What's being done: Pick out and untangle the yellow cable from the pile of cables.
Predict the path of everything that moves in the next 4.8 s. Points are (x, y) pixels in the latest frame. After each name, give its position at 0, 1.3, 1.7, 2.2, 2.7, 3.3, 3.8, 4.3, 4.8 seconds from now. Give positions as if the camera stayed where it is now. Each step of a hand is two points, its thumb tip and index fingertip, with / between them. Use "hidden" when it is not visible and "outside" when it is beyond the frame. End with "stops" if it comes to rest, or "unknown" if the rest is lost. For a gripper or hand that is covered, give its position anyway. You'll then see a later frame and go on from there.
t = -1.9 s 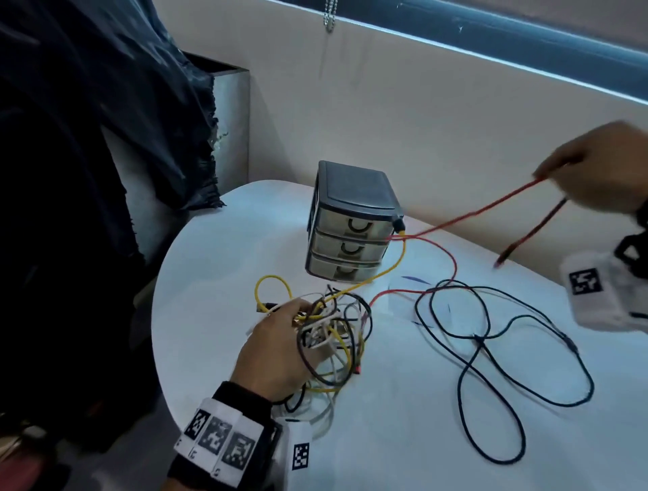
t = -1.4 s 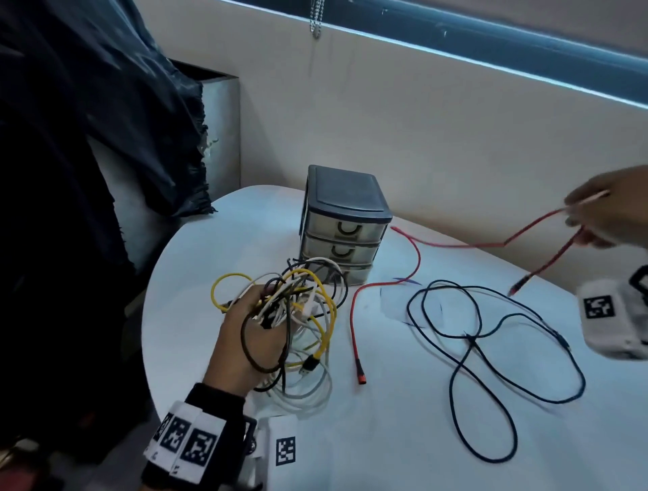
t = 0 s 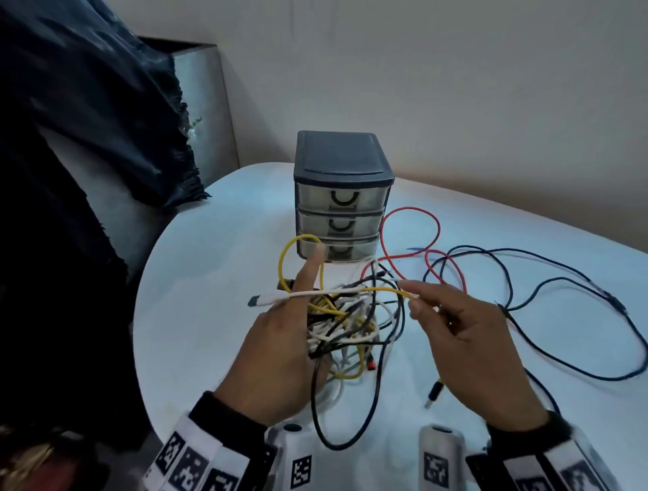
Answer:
tangled bundle of white and black cables: (342, 324) (268, 289) (300, 287) (275, 287) (263, 290) (294, 319) (322, 316) (314, 293) (342, 319)
yellow cable: (329, 299) (287, 253) (311, 260) (349, 270) (368, 287) (370, 267) (344, 308) (336, 323) (267, 262)
left hand: (328, 352)/(327, 249) (258, 296)/(280, 282) unknown
right hand: (411, 303)/(396, 290) (350, 344)/(345, 344) (325, 346)/(327, 350) (385, 322)/(370, 343) (407, 321)/(391, 325) (378, 304)/(375, 258) (346, 262)/(339, 271) (335, 239)/(339, 258) (243, 217)/(220, 206)

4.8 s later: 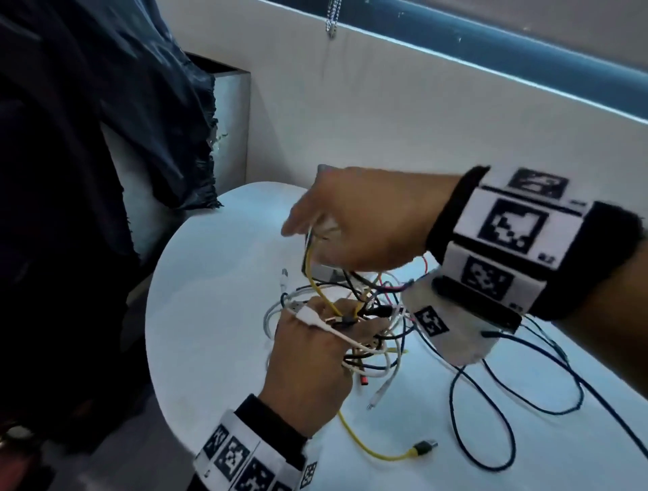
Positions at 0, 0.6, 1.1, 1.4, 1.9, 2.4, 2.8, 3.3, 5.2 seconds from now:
tangled bundle of white and black cables: (356, 334) (361, 345) (365, 359) (360, 344) (360, 347) (364, 334) (369, 351) (357, 339) (310, 326)
yellow cable: (314, 278) (354, 227) (385, 409) (360, 297) (351, 287) (363, 251) (339, 253) (358, 223) (446, 278)
left hand: (340, 342)/(387, 319) (351, 343)/(386, 327) (341, 351)/(382, 330) (345, 341)/(379, 332) (356, 331)/(378, 335) (332, 336)/(377, 305) (340, 355)/(393, 314) (319, 347)/(348, 311) (304, 305)/(302, 286)
right hand: (304, 240)/(280, 227) (375, 151)/(386, 155) (354, 307)/(346, 313) (366, 272)/(370, 278) (371, 286)/(340, 281) (385, 229)/(396, 242) (348, 221)/(352, 231) (376, 211)/(377, 215) (539, 254)/(547, 255)

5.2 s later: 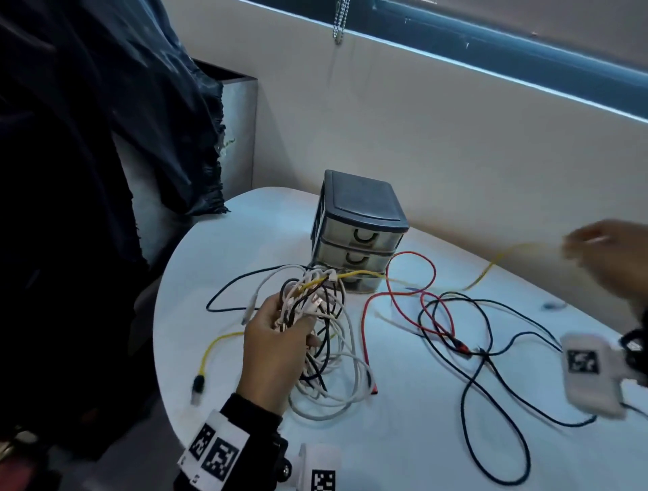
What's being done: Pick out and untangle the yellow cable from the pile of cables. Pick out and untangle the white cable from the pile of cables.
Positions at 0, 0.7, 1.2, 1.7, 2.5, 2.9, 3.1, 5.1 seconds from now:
tangled bundle of white and black cables: (319, 334) (334, 333) (318, 337) (314, 333) (322, 338) (301, 325) (317, 323) (339, 358)
yellow cable: (456, 285) (355, 258) (377, 244) (443, 215) (389, 241) (463, 269) (431, 309) (431, 309)
left hand: (312, 313)/(310, 294) (332, 314)/(335, 290) (310, 318)/(312, 301) (304, 315)/(305, 301) (317, 321)/(311, 297) (294, 306)/(295, 290) (305, 314)/(313, 293) (330, 315)/(351, 327)
right hand: (552, 262)/(560, 263) (350, 282)/(359, 267) (392, 243)/(403, 255) (529, 241)/(536, 219) (401, 238)/(406, 247) (532, 221)/(542, 231) (446, 271)/(446, 277) (394, 351)/(379, 336)

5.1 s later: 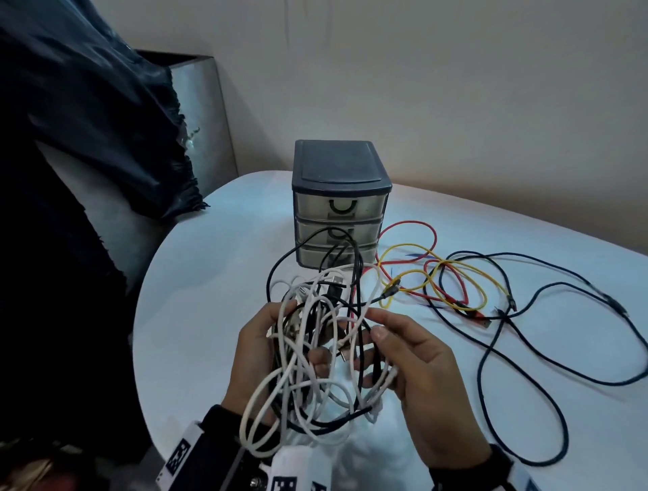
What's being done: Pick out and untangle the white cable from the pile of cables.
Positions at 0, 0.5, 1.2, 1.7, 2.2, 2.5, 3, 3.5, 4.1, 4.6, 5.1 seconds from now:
tangled bundle of white and black cables: (316, 349) (283, 339) (321, 345) (337, 353) (329, 351) (334, 358) (334, 357) (337, 366) (341, 368) (271, 326) (267, 324)
black cable: (354, 273) (352, 274) (349, 274) (383, 282) (400, 309) (385, 338) (384, 301) (385, 293) (381, 290) (366, 307) (348, 328)
right hand: (377, 333)/(360, 318) (349, 373)/(340, 337) (376, 328)/(371, 320) (382, 329)/(375, 337) (406, 319)/(390, 330) (366, 349)/(357, 349) (393, 324)/(378, 321) (371, 336)/(362, 341) (367, 340)/(351, 338) (356, 339)/(360, 353) (331, 348)/(320, 364)

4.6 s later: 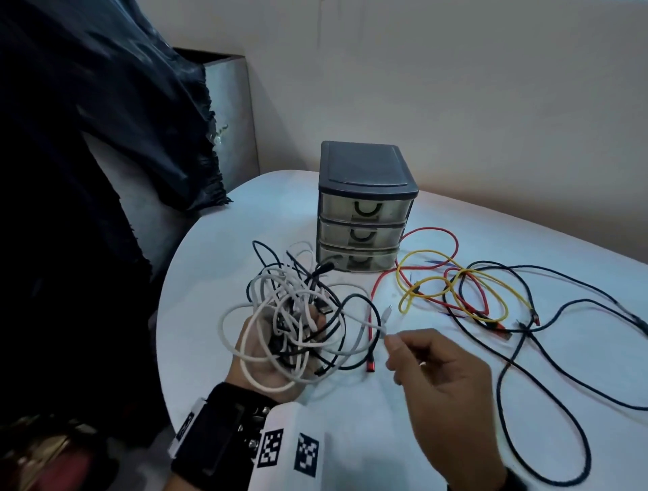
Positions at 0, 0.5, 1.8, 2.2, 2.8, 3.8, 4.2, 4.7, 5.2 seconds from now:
tangled bundle of white and black cables: (296, 322) (292, 320) hidden hidden (304, 326) (259, 290) (287, 296) (282, 288) (303, 286)
black cable: (390, 310) (372, 330) (394, 311) (410, 306) (412, 324) (392, 317) (385, 314) (395, 297) (318, 314)
right hand: (379, 341)/(383, 355) (353, 349)/(342, 363) (402, 313)/(396, 327) (427, 317)/(410, 313) (425, 312)/(418, 329) unknown

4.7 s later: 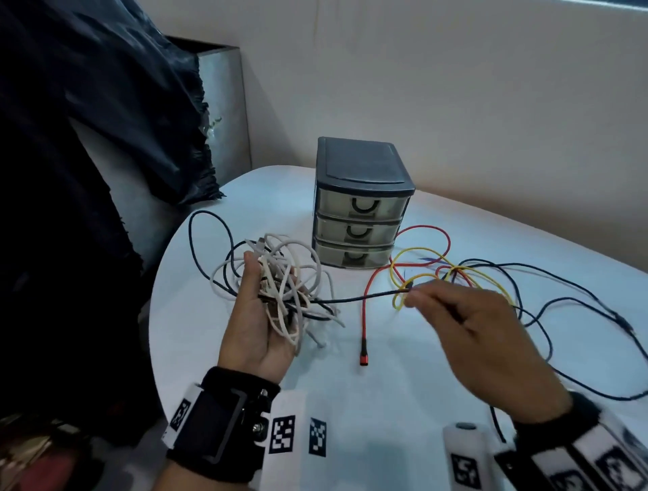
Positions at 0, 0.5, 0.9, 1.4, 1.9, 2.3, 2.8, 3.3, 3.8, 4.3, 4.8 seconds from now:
tangled bundle of white and black cables: (281, 283) (303, 281) (318, 288) (300, 280) (328, 279) (336, 286) (316, 289) (336, 293) (352, 296) (338, 301) (343, 310)
black cable: (395, 293) (318, 309) (395, 353) (419, 309) (443, 297) (427, 331) (361, 193) (371, 272) (417, 165) (376, 359) (355, 222)
left hand: (253, 251)/(279, 256) (310, 262)/(323, 256) (343, 272)/(328, 266) (319, 261)/(308, 254) (334, 280)/(334, 278) (342, 280)/(353, 295) (360, 311)/(365, 300) (359, 304)/(356, 283) (361, 306)/(352, 303) (321, 282)/(333, 269) (329, 285)/(350, 282)
right hand: (415, 296)/(407, 311) (494, 279)/(480, 285) (364, 351)/(351, 350) (440, 316)/(428, 327) (463, 293)/(456, 313) (481, 266)/(478, 280) (329, 278)/(339, 287) (369, 252)/(361, 262) (426, 164)/(421, 163) (398, 238)/(395, 249) (365, 224)/(346, 221)

